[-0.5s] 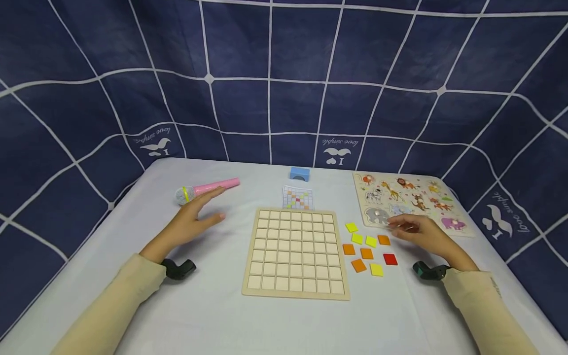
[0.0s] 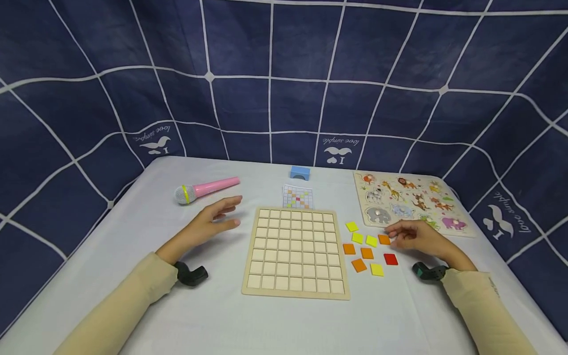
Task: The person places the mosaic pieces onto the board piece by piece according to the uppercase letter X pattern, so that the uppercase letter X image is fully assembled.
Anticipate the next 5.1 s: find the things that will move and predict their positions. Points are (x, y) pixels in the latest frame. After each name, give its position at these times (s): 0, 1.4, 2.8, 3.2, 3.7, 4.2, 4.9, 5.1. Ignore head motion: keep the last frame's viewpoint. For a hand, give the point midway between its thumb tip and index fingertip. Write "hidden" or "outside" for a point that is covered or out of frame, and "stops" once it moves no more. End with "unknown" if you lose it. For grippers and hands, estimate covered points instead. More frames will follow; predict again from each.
orange square mosaic tile: (384, 240) (384, 238) (356, 233) (348, 231) (335, 228) (323, 225) (309, 221) (305, 221)
left hand: (235, 211) (251, 235) (249, 235) unknown
right hand: (389, 240) (388, 242) (359, 239) (349, 237) (337, 233) (324, 230) (309, 225) (305, 224)

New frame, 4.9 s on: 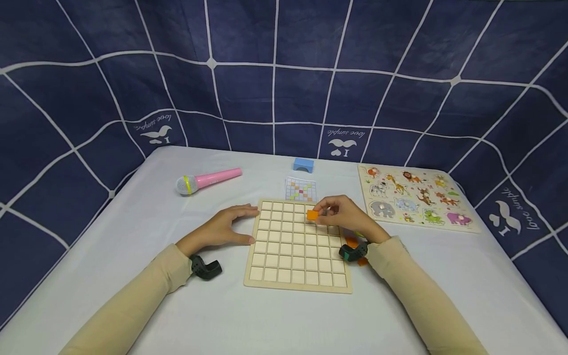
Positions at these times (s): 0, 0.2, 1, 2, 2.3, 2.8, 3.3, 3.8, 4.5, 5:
orange square mosaic tile: (312, 215) (308, 215) (293, 213) (279, 212) stops
right hand: (312, 219) (308, 218) (292, 215) (278, 216) (276, 217) (276, 218) (281, 219) (294, 220) (325, 222) (346, 224)

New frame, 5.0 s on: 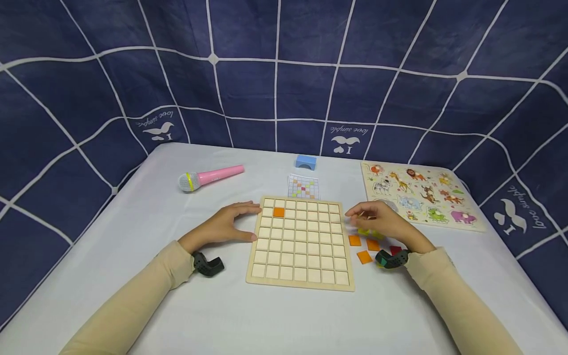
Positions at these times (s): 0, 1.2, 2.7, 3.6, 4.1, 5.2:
yellow square mosaic tile: (364, 231) (364, 229) (348, 220) (331, 212) (325, 214) (324, 216)
right hand: (349, 222) (365, 236) (350, 226) (331, 217) (326, 218) (331, 218)

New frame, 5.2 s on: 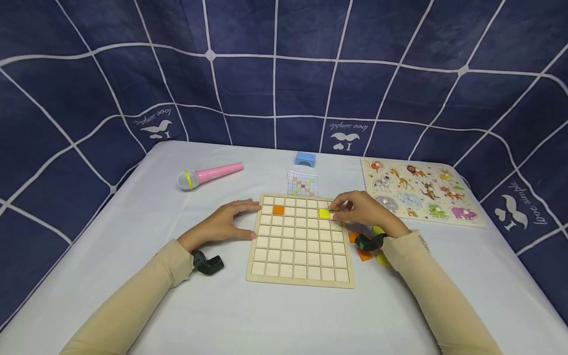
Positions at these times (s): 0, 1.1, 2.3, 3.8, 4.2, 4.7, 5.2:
orange square mosaic tile: (352, 237) (355, 237) (355, 235) (327, 220) (317, 218) (304, 220) (295, 219)
right hand: (330, 216) (354, 240) (356, 240) (328, 225) (318, 224) (304, 224) (295, 224)

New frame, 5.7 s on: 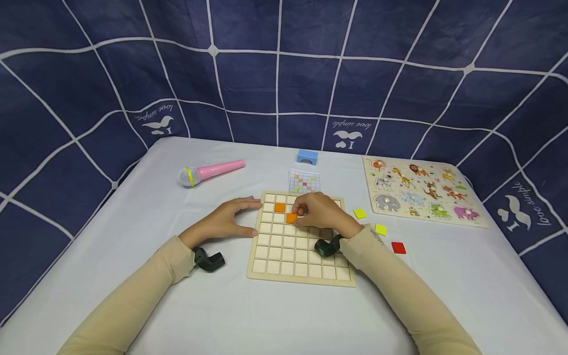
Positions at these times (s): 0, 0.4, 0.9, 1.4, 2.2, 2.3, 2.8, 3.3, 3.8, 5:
yellow square mosaic tile: (360, 213) (360, 213) (360, 213) (360, 213) (360, 213) (360, 213) (360, 213) (360, 214) (358, 216) (332, 218)
right hand: (292, 222) (292, 223) (301, 224) (315, 222) (351, 212) (353, 211) (360, 214) (362, 218) (359, 220) (333, 223)

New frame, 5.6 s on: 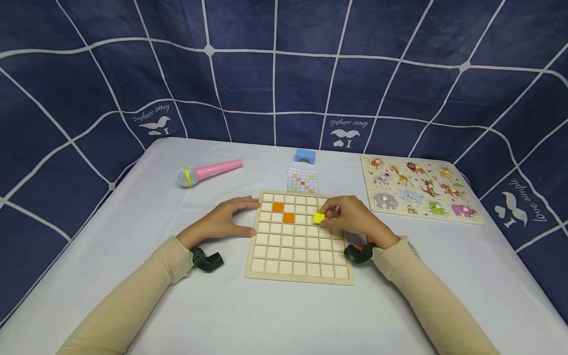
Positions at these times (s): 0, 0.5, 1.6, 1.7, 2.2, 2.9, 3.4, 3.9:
right hand: (320, 222) (315, 223) (325, 222) (330, 222) (360, 227) (392, 238) (401, 250) (401, 250)

